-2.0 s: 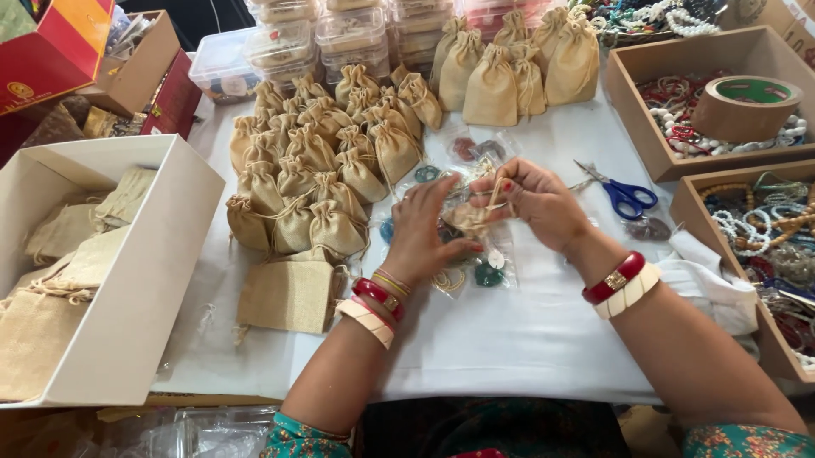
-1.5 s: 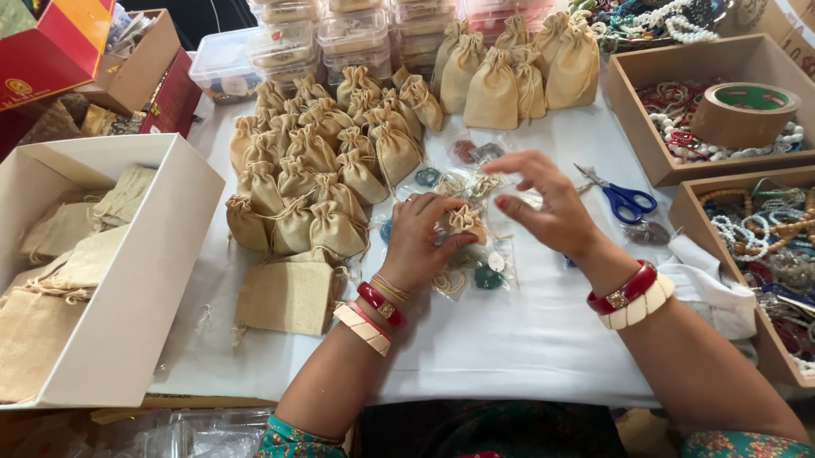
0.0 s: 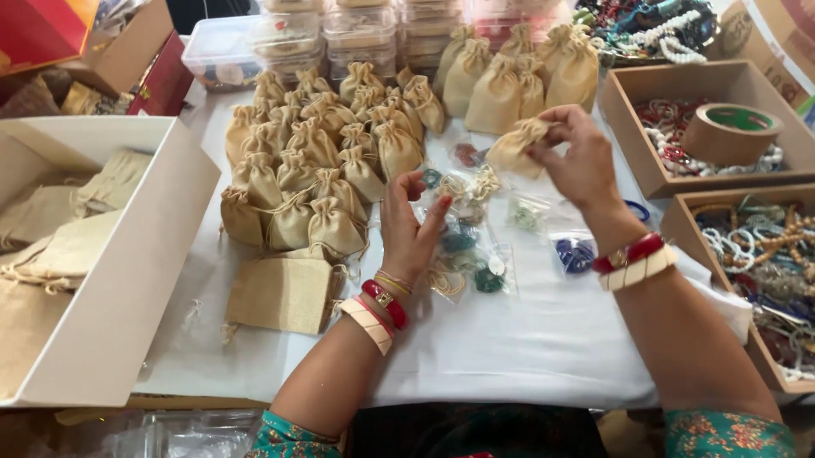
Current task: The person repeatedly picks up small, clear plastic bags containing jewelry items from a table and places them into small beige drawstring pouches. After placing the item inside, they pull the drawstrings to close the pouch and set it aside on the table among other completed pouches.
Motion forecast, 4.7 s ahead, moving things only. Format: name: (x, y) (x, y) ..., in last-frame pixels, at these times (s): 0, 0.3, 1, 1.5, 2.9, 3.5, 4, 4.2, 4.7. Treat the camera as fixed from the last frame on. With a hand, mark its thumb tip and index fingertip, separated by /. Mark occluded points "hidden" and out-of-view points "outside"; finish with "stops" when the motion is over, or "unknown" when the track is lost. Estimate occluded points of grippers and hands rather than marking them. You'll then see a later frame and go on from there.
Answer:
small beige drawstring pouch: (517, 149) (485, 117) (447, 112) (401, 177) (393, 182) stops
clear packet of tan beads: hidden hidden hidden hidden hidden hidden (503, 185) (517, 161) (504, 178)
left hand: (450, 200)/(422, 177) (452, 210)/(428, 183) (491, 258)/(478, 222) (497, 268)/(497, 245) (471, 233)/(468, 222) (379, 178)/(376, 178) (364, 175)/(360, 173) (289, 205)/(278, 198) (220, 279)/(198, 280)
right hand: (525, 149)/(538, 121) (495, 111)/(500, 89) (464, 100)/(462, 76) (416, 156)/(400, 138) (491, 354)/(479, 351) (470, 208)/(462, 194) (490, 204)/(500, 178) (501, 165)/(512, 160) (511, 174)/(524, 164)

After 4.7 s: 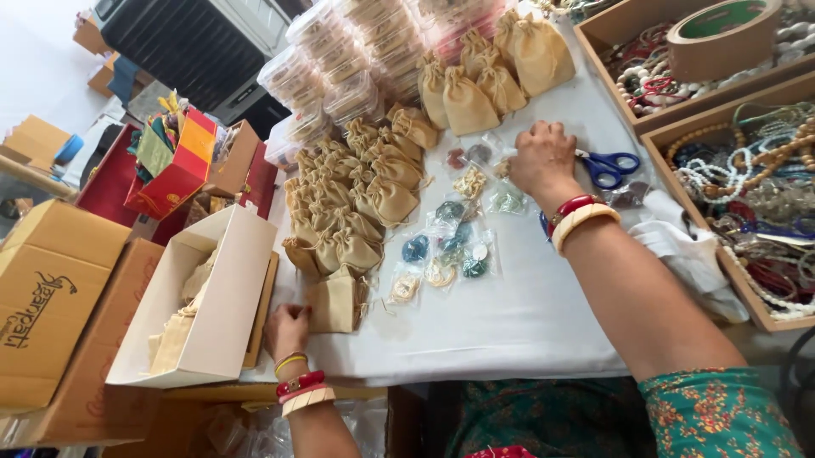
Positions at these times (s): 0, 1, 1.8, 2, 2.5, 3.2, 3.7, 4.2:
larger beige drawstring pouch: (330, 304) (461, 249) (427, 234) (425, 231) (436, 229) (431, 227) (448, 204) (434, 207)
clear packet of tan beads: (504, 165) (484, 141) hidden hidden hidden hidden hidden hidden
left hand: (309, 306)/(298, 308) (445, 231)/(445, 228) (445, 234)/(438, 211) (441, 235)/(437, 206) (461, 248)/(453, 200) (423, 219)/(426, 197) (400, 206)/(416, 206) (368, 207)/(384, 213)
right hand: (509, 159)/(520, 145) (490, 132)/(502, 126) (442, 222)/(433, 225) (444, 250)/(429, 230) (436, 237)/(428, 226) (444, 212)/(434, 188) (463, 174)/(458, 166) (487, 152)/(484, 150)

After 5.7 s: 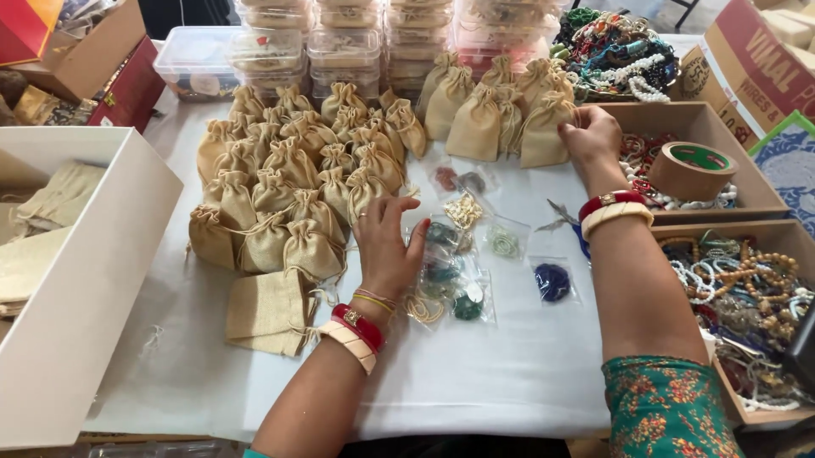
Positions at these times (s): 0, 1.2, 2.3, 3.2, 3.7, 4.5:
larger beige drawstring pouch: (545, 134) (607, 138) stops
small beige drawstring pouch: (265, 305) (265, 305) hidden hidden (538, 308) (596, 212)
clear packet of cream beads: (463, 211) hidden (552, 269) hidden hidden (590, 285)
clear packet with coiled peach strand: (420, 332) (420, 332) (481, 281) (530, 262) hidden hidden
left hand: (426, 223)/(415, 204) (397, 201)/(388, 191) (361, 186)/(360, 183) (375, 265)/(363, 259) (533, 286)/(527, 273) (549, 272)/(525, 251)
right hand: (561, 124)/(568, 118) (425, 233)/(429, 196) (472, 328)/(451, 283) (573, 231)/(569, 216) (553, 277)/(549, 256) (621, 204)/(622, 188)

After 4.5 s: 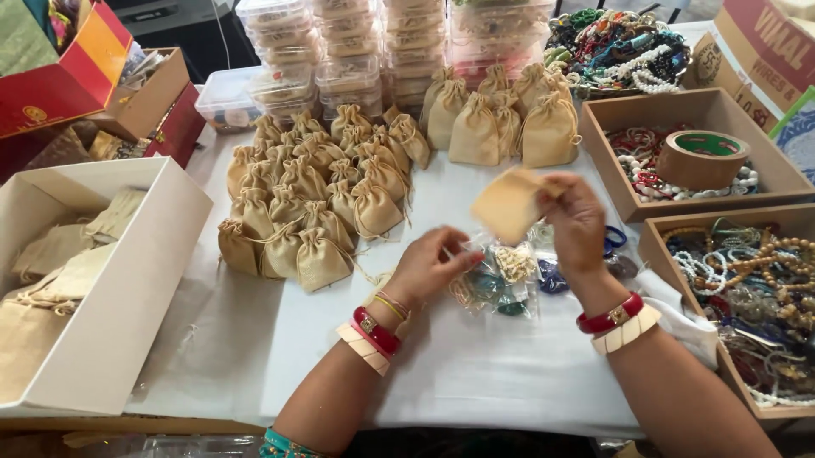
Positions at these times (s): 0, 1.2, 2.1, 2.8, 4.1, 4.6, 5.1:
small beige drawstring pouch: (509, 204) (461, 262) (451, 237) (464, 249) (475, 259) (464, 249) (479, 241)
clear packet with gray stone: hidden hidden (510, 232) (490, 235) hidden hidden hidden
left hand: (479, 262)/(468, 245) (481, 288)/(480, 232) (473, 260)/(447, 203) (486, 279)/(458, 207) (482, 271)/(488, 236) (456, 237)/(469, 223) (444, 228)/(441, 232)
right hand: (540, 196)/(541, 181) (478, 277)/(466, 273) (497, 231)/(506, 218) (494, 241)/(496, 226) (484, 266)/(480, 242) (489, 251)/(482, 229) (532, 207)/(523, 206)

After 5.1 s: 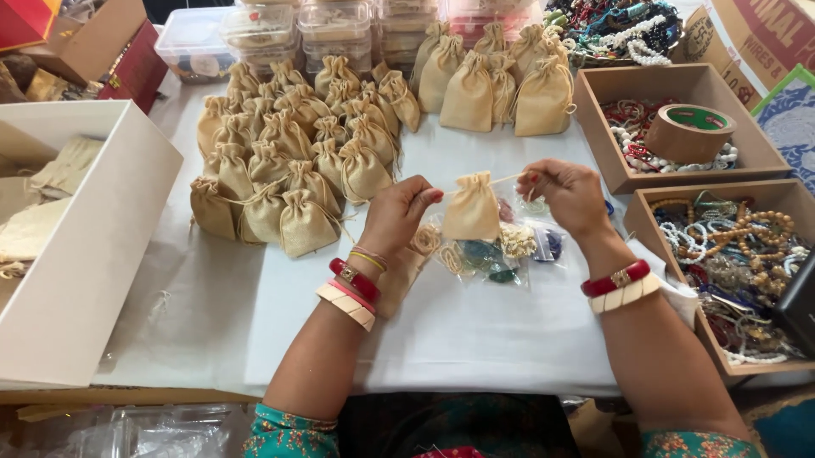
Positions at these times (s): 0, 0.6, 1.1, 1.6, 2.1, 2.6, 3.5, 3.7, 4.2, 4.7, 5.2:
small beige drawstring pouch: (471, 210) (454, 213) (453, 149) (405, 124) stops
small beige drawstring pouch: (399, 277) (399, 277) (399, 277) (399, 277) (399, 277) (397, 273) (439, 223) (445, 228) (444, 216) (438, 205) (450, 218)
clear packet with reddish stone: (504, 210) (504, 210) (504, 210) (504, 210) (504, 210) (504, 210) hidden hidden hidden (499, 204) (481, 212)
left hand: (441, 193)/(437, 197) (457, 219)/(443, 187) (441, 213)/(434, 199) (471, 248)/(467, 243) (420, 187)/(419, 188) (405, 179)/(400, 183) (450, 204)/(445, 196) (456, 221)/(465, 185) (462, 246)/(468, 202) (459, 235)/(453, 186) (469, 253)/(467, 195)
right hand: (531, 176)/(521, 175) (505, 189)/(495, 187) (457, 151)/(450, 125) (401, 120)/(382, 96) (463, 173)/(458, 163) (416, 275)/(408, 270) (459, 220)/(459, 195) (469, 218)/(471, 205) (474, 227)/(466, 215) (494, 220)/(489, 193) (478, 209)/(491, 198)

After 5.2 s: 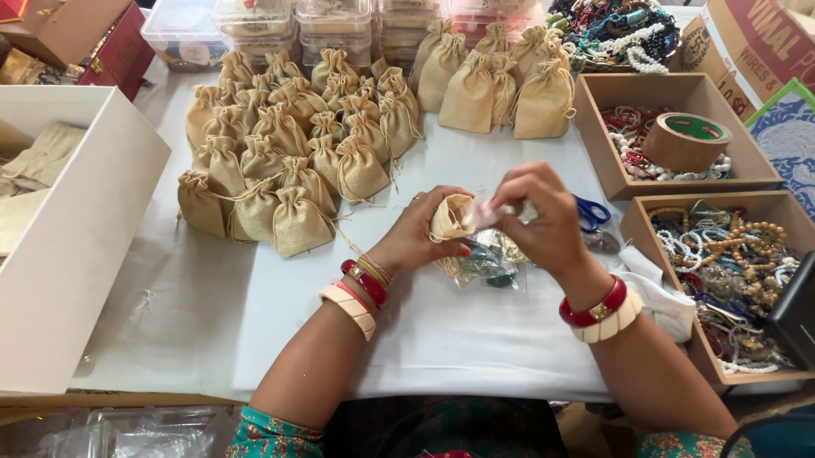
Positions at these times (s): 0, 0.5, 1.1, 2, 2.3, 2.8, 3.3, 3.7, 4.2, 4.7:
small beige drawstring pouch: (451, 219) (452, 231) (446, 227) (454, 204) (472, 184) (458, 200) (396, 182) (359, 163) stops
clear packet with reddish stone: (484, 214) (466, 229) hidden hidden hidden hidden hidden hidden hidden hidden
left hand: (470, 256)/(469, 196) (472, 262)/(475, 210) (472, 251)/(477, 204) (426, 188)/(434, 187) (409, 177)/(416, 182) (459, 210)/(453, 184) (212, 134)/(222, 127) (193, 140)/(212, 138) (229, 136)/(228, 140) (0, 84)/outside
right hand: (483, 211)/(497, 199) (480, 226)/(476, 221) (463, 264)/(455, 242) (491, 200)/(492, 197) (528, 165)/(529, 168) (504, 185)/(501, 172) (405, 189)/(402, 160) (364, 198)/(359, 162) (488, 190)/(490, 173) (498, 189)/(495, 184)

